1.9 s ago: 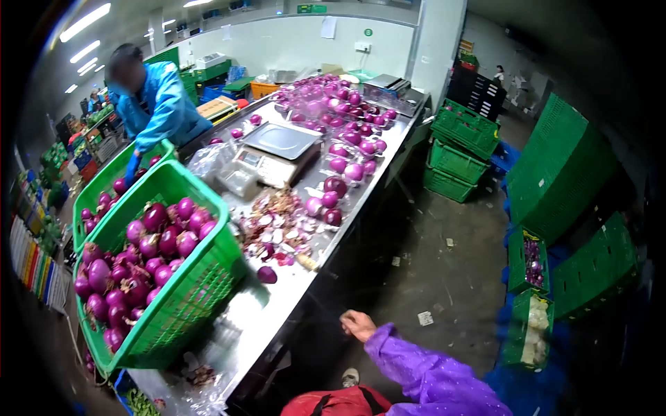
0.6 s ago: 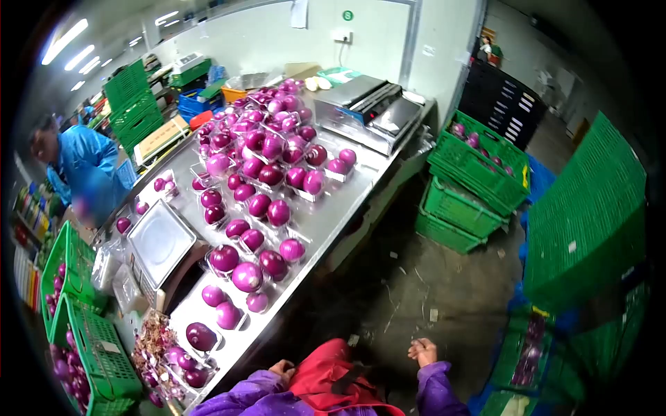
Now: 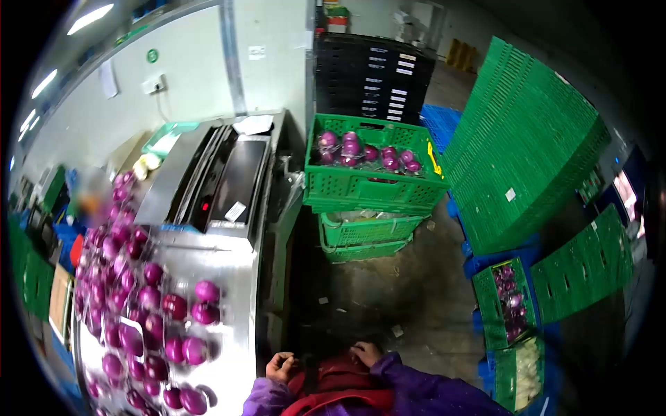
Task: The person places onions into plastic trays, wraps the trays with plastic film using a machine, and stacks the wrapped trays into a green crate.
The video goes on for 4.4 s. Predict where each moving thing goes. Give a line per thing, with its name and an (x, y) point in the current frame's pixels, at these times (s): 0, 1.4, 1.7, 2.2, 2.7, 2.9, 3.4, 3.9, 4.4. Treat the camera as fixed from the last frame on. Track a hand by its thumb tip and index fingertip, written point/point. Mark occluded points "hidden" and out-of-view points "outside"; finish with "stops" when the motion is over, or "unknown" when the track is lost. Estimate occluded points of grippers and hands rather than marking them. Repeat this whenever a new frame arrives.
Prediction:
clear tray of two red onions: (142, 335) (138, 342) (127, 324) (159, 188) (173, 175) stops
clear plastic film sheet: hidden hidden hidden hidden hidden hidden (189, 172) (151, 117) (169, 177)
left hand: (292, 358)/(292, 356) (122, 353)/(119, 354) (109, 328)/(105, 324) (144, 179)/(145, 179) (158, 161)/(160, 165) (152, 165)/(151, 166) (171, 213)/(177, 202) (119, 151)/(121, 149) (159, 199)/(154, 194)
right hand: (351, 349)/(350, 352) (123, 323)/(126, 319) (119, 297)/(120, 296) (168, 175)/(168, 180) (199, 134)/(198, 137) (193, 135)/(188, 136) (202, 144)/(199, 146) (182, 81)/(180, 84) (179, 158)/(171, 158)

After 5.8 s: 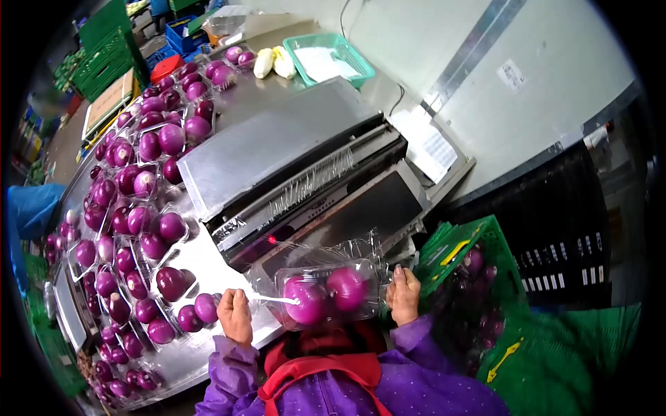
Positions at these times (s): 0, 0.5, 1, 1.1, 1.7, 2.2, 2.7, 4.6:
clear tray of two red onions: (326, 294) (325, 302) (334, 378) (337, 376) (422, 370) (501, 317) (496, 299) (478, 276)
clear plastic film sheet: (324, 283) (325, 292) (337, 361) (342, 363) (433, 367) (503, 317) (499, 299) hidden
left hand: (241, 289)/(244, 299) (283, 277)/(280, 272) (329, 338)/(342, 337) (333, 343)/(346, 342) (426, 337)/(424, 342) (479, 302)/(495, 285) (488, 306)/(505, 290) (197, 335)/(183, 333)
right hand: (397, 263)/(396, 280) (356, 274)/(345, 280) (366, 329)/(356, 327) (391, 324)/(382, 308) (457, 371)/(447, 352) (501, 335)/(503, 328) (504, 312)/(499, 309) (500, 289)/(499, 283)

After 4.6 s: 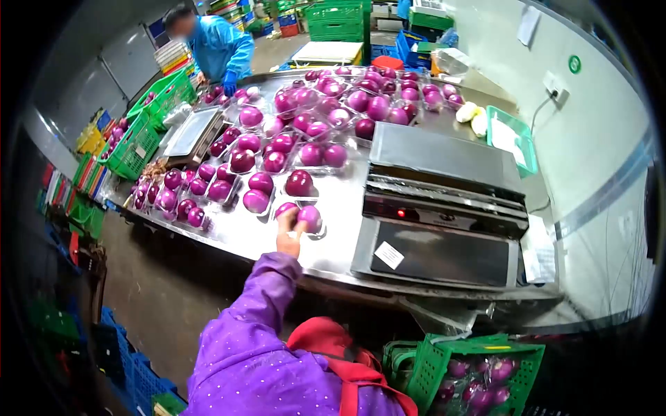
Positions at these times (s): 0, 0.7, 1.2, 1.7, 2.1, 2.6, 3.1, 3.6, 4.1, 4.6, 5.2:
clear tray of two red onions: (298, 217) (295, 220) (421, 148) (432, 158) (432, 158) (432, 158) (439, 163) (418, 248) (410, 270) (408, 282) (398, 291)
clear plastic film sheet: hidden hidden hidden (436, 181) (445, 169) (434, 132) (440, 157) (422, 239) (416, 261) (412, 271) (403, 284)
left hand: (289, 220)/(279, 209) (269, 230)/(271, 220) (385, 149)/(389, 136) (366, 165)/(384, 163) (394, 161)/(397, 162) (397, 109)/(412, 102) (404, 138)/(415, 152) (376, 223)/(386, 237) (361, 209)/(357, 221) (380, 211)/(376, 224) (405, 245)/(398, 245)
right hand: (507, 396)/(508, 394) (315, 211)/(325, 208) (450, 148)/(449, 138) (500, 199)/(486, 187) (496, 177)/(494, 175) (481, 128)/(470, 110) (484, 156)/(468, 164) (479, 246)/(463, 250) (472, 293)/(463, 303) (461, 310)/(450, 318) (423, 297)/(416, 290)

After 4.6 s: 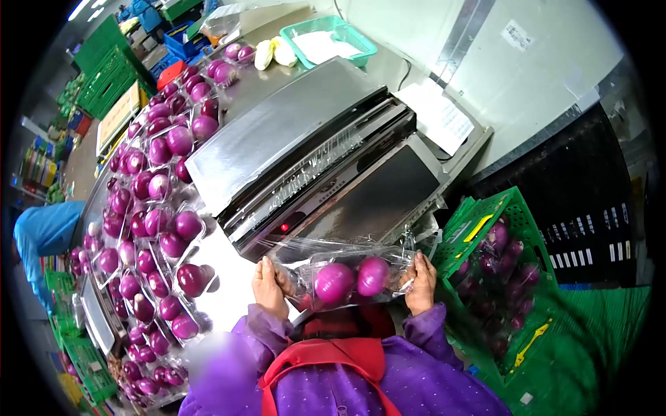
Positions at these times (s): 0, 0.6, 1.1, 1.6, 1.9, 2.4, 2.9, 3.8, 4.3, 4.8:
clear tray of two red onions: (352, 281) (352, 288) (354, 366) (405, 360) (524, 337) (528, 297) (529, 298) hidden hidden hidden
clear plastic film sheet: (346, 272) (350, 281) (358, 360) (415, 359) (530, 337) (531, 298) (533, 299) hidden hidden hidden
left hand: (264, 255)/(273, 269) (316, 254)/(310, 260) (349, 352)/(370, 351) (416, 332)/(426, 336) (540, 311)/(548, 304) (520, 283)/(536, 276) (527, 305)/(540, 295) (370, 252)/(368, 234) (106, 265)/(107, 262) (98, 233)/(104, 236)
right hand: (421, 252)/(418, 268) (376, 267)/(365, 269) (385, 326)/(379, 308) (451, 356)/(440, 339) (534, 358)/(533, 347) (533, 322)/(524, 318) (531, 318)/(522, 315) (523, 233)/(517, 227) (141, 180)/(142, 191) (107, 195)/(110, 186)

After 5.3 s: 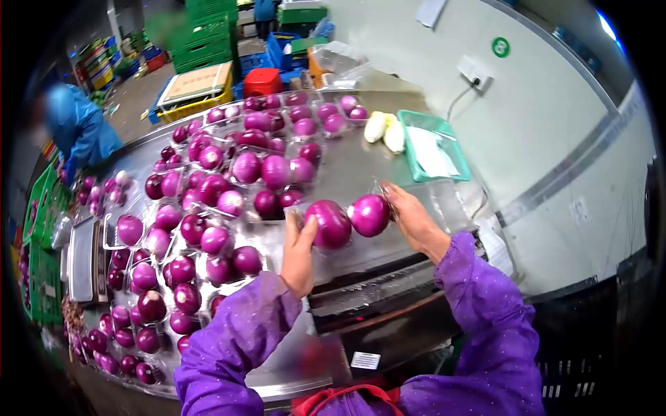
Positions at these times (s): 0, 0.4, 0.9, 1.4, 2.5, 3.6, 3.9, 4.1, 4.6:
clear tray of two red onions: (348, 220) (390, 232) (390, 232) (390, 232) (406, 353) (395, 379) outside outside outside
clear plastic film sheet: hidden hidden (411, 272) (393, 205) (408, 346) (396, 370) outside outside outside
left hand: (307, 218)/(294, 210) (355, 261)/(346, 238) (352, 290)/(360, 290) (327, 192)/(358, 173) (354, 360)/(368, 361) (380, 352)/(377, 353) (446, 408)/(456, 399) outside/(460, 414) outside
right hand: (385, 188)/(376, 184) (455, 236)/(448, 219) (456, 249)/(453, 248) (437, 176)/(421, 163) (453, 320)/(439, 328) (409, 364)/(403, 366) (414, 395)/(406, 394) (475, 406)/(467, 399) outside

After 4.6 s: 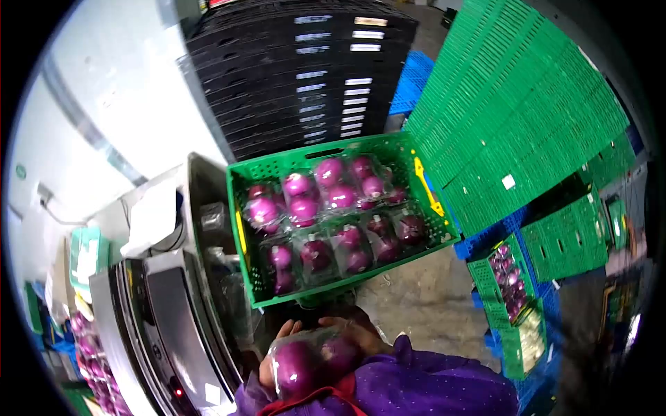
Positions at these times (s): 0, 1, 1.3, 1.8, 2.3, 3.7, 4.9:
clear tray of two red onions: (314, 361) (400, 158) (393, 171) (396, 171) (375, 171) hidden hidden
clear plastic film sheet: (314, 356) (399, 160) (392, 172) hidden hidden hidden hidden
white label sheet: (152, 219) (152, 219) (152, 219) (152, 219) (146, 226) (151, 238) (153, 249)
left hand: (294, 343)/(296, 322) (377, 184)/(377, 170) (378, 185)/(378, 170) (334, 191)/(332, 173) (159, 235)/(157, 224) (154, 280)/(144, 268) outside
right hand: (346, 326)/(323, 321) (422, 168)/(421, 172) (419, 179)/(410, 186) (418, 188)/(418, 189) (364, 194)/(360, 191) (216, 244)/(219, 247) outside

